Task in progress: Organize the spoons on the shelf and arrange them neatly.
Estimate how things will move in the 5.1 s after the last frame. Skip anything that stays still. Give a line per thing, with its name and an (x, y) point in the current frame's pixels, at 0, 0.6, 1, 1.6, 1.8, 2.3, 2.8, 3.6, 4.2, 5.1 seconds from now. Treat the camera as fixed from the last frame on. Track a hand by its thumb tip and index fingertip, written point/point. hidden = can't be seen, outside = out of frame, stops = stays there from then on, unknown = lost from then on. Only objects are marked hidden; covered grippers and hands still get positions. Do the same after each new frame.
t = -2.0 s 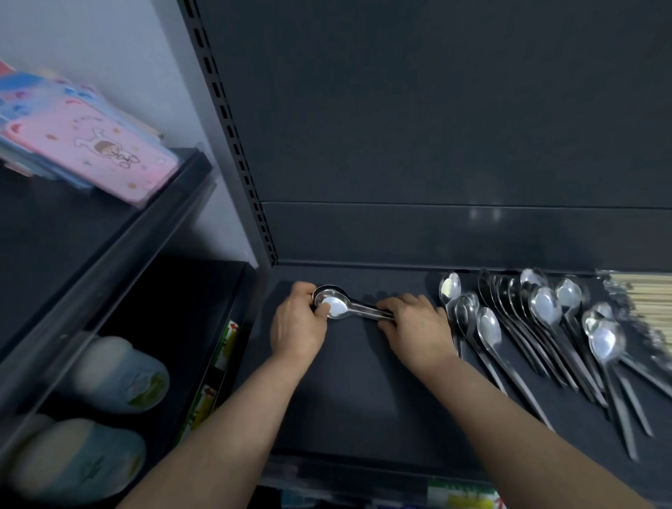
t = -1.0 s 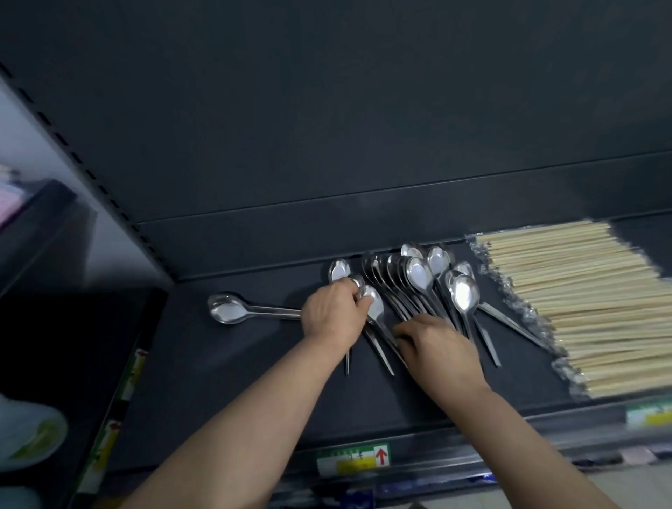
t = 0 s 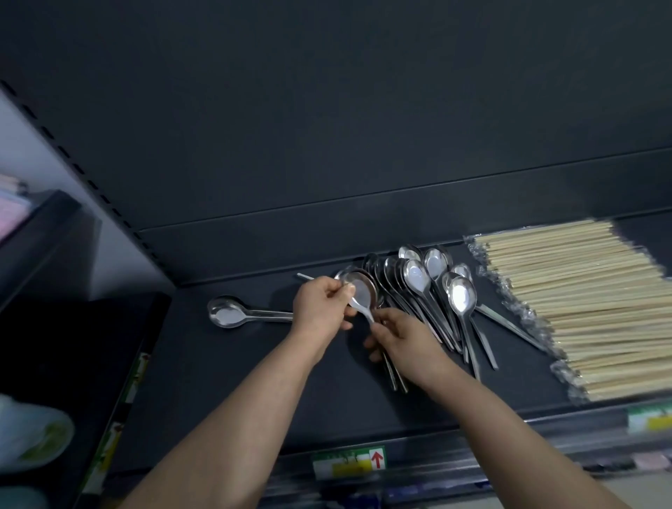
small bunch of steel spoons: (373, 317) (424, 307) (431, 300) (433, 298) (431, 299) (419, 299) (343, 312) (245, 326) (253, 310) (252, 313)
steel spoon: (338, 292) (358, 302) (374, 335) (370, 333) (374, 344) (347, 341) (340, 311) (252, 328) (260, 313) hidden
steel spoon: (333, 290) (333, 290) (333, 290) (333, 290) (333, 290) (333, 290) (333, 290) (333, 290) (333, 290) (361, 301)
left hand: (349, 285)/(351, 291) (368, 308)/(373, 303) (391, 302)/(384, 300) (399, 344)/(398, 334) (395, 326)/(402, 323) (389, 303)/(393, 302) (314, 293)/(306, 292) (218, 323)/(211, 322) (228, 309)/(213, 292) (344, 279)/(329, 272)
right hand: (370, 323)/(367, 317) (429, 312)/(421, 311) (435, 308)/(430, 305) (439, 300)/(435, 303) (438, 301)/(433, 303) (424, 304)/(417, 305) (350, 309)/(345, 322) (266, 329)/(265, 315) (292, 307)/(282, 286) (424, 332)/(404, 321)

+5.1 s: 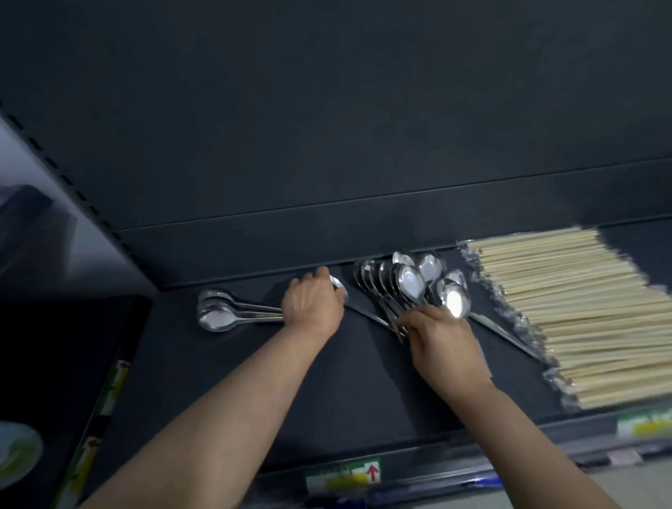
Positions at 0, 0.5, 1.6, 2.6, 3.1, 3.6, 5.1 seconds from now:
stack of steel spoons: (242, 309) (242, 309) (242, 309) (242, 309) (242, 309) (242, 309) (255, 311)
steel spoon: (355, 306) (456, 333) (504, 332) hidden hidden hidden hidden
bunch of steel spoons: (460, 310) (465, 308) (477, 310) (340, 308) (302, 342) (295, 344) (262, 321)
left hand: (338, 284)/(323, 277) (397, 275)/(400, 277) (467, 286)/(454, 288) (323, 288)/(318, 283) (289, 348)/(287, 324) (286, 350)/(280, 327) (235, 318)/(238, 310)
right hand: (420, 339)/(399, 328) (474, 319)/(455, 305) (490, 322)/(489, 281) (336, 330)/(353, 340) (313, 358)/(326, 349) (299, 359)/(320, 351) (312, 336)/(298, 326)

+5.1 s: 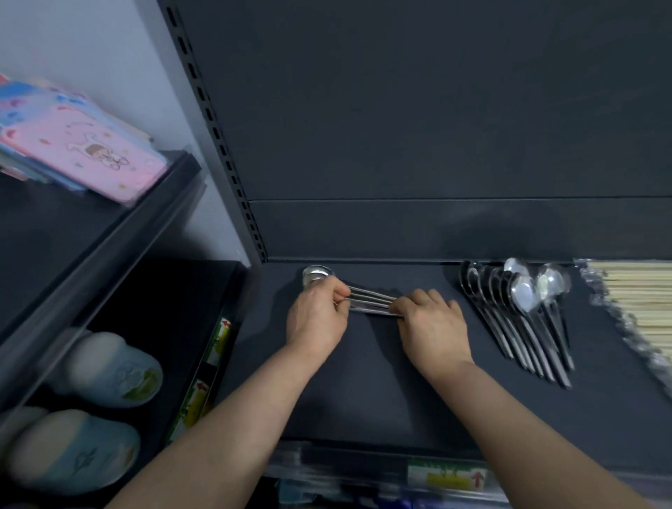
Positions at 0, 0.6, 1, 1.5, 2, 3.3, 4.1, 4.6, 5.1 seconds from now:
bunch of steel spoons: (362, 305) (341, 305) (341, 305) (341, 305) (341, 305) hidden hidden hidden hidden
bunch of steel spoons: (487, 311) (487, 311) (486, 318) (487, 301) (448, 329) (342, 312) (350, 312) stops
small bunch of steel spoons: (514, 319) (514, 319) (514, 319) (514, 319) (514, 319) (514, 319) (514, 319) (533, 314) (534, 309)
left hand: (343, 299)/(347, 291) (469, 279)/(455, 258) (479, 268)/(472, 271) (461, 262)/(467, 263) (418, 288)/(430, 282) (321, 304)/(317, 292) (500, 297)/(485, 274) (508, 280)/(505, 286) (498, 281)/(506, 277)
right hand: (412, 330)/(400, 317) (524, 347)/(523, 330) (523, 329)/(517, 302) (536, 308)/(527, 289) (452, 328)/(450, 344) (379, 326)/(374, 315) (573, 345)/(555, 328) (564, 334)/(563, 315) (535, 313)/(515, 310)

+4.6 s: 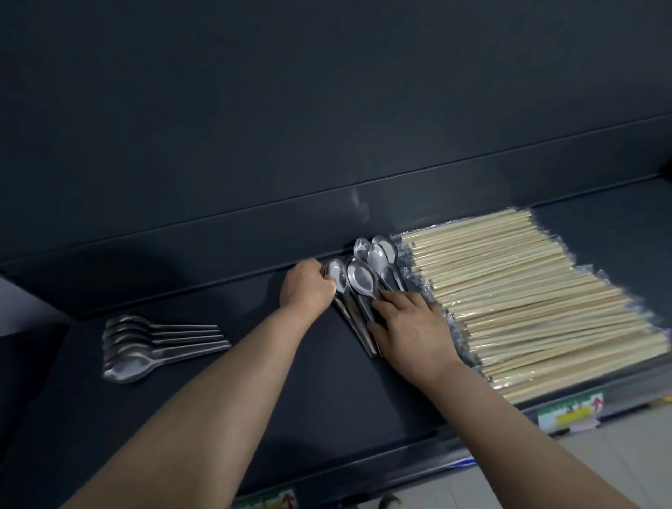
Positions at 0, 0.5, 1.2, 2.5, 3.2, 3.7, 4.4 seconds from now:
small bunch of steel spoons: (348, 304) (328, 306) (174, 372) (159, 369) (159, 369) (159, 369) hidden
small bunch of steel spoons: (368, 290) (368, 290) (368, 290) (362, 287) (367, 305) (334, 299) (169, 385)
left hand: (325, 275)/(325, 281) (302, 283)/(308, 277) (151, 366)/(149, 369) (304, 309)/(302, 299) (349, 272)/(348, 277) (310, 283)/(319, 281) (123, 396)/(115, 396)
right hand: (369, 318)/(373, 298) (331, 309)/(319, 310) (197, 362)/(204, 362) (383, 316)/(378, 303) (385, 295)/(385, 277) (351, 302)/(349, 320) (205, 376)/(196, 373)

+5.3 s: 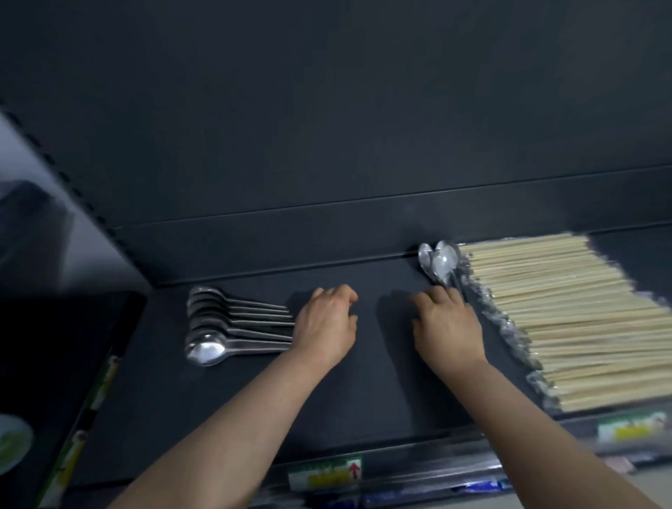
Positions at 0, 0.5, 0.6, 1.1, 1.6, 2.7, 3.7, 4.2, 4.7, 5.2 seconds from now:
small bunch of steel spoons: (446, 271) (419, 293) (406, 306) (394, 327) (417, 305) (353, 295) (261, 363) (244, 358) (244, 358) hidden
steel spoon: (428, 267) (426, 276) (413, 289) (409, 303) hidden (426, 309) (426, 309) (417, 310) (359, 302) (245, 358)
left hand: (354, 308)/(354, 290) (389, 302)/(379, 287) (387, 298)/(372, 292) (371, 303)/(372, 300) (385, 273)/(394, 267) (334, 275)/(335, 282) (247, 326)/(246, 316) (381, 306)/(369, 294) (324, 282)/(327, 285) (210, 348)/(210, 348)
right hand: (426, 329)/(417, 306) (442, 320)/(421, 285) (435, 336)/(410, 300) (421, 317)/(421, 298) (439, 292)/(438, 306) (368, 310)/(361, 321) (318, 340)/(314, 337) (444, 334)/(421, 302) (385, 315)/(381, 308) (273, 360)/(268, 349)

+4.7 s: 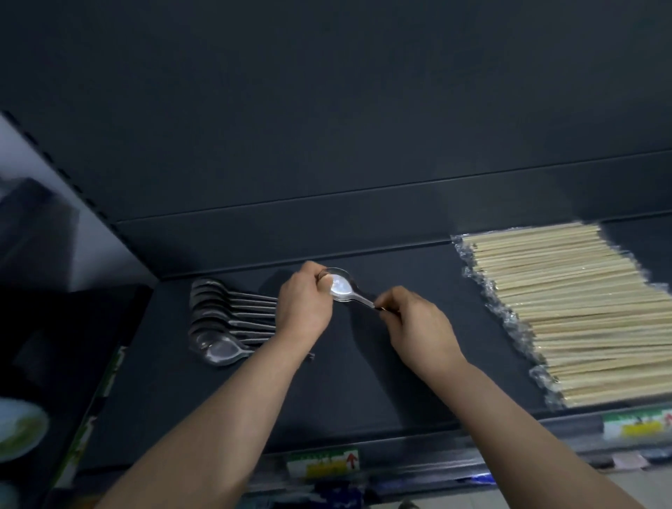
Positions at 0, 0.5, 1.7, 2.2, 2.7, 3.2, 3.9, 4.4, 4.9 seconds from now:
stack of steel spoons: (233, 318) (233, 318) (256, 309) (321, 307) (315, 316) (315, 329) (314, 357) (311, 360) (313, 351)
steel spoon: (357, 295) (244, 350) hidden hidden hidden hidden hidden hidden hidden
left hand: (323, 274)/(326, 277) (210, 340)/(210, 340) (235, 290)/(219, 270) (305, 325)/(290, 284) (299, 323)/(290, 303) (301, 336)/(294, 304) (296, 368)/(296, 320) (309, 373)/(287, 319) (311, 378)/(282, 320)
right hand: (383, 308)/(379, 301) (272, 352)/(267, 341) (252, 328)/(265, 281) (317, 307)/(320, 281) (314, 320)/(312, 292) (321, 336)/(323, 305) (336, 371)/(323, 335) (309, 389)/(323, 328) (307, 390)/(328, 330)

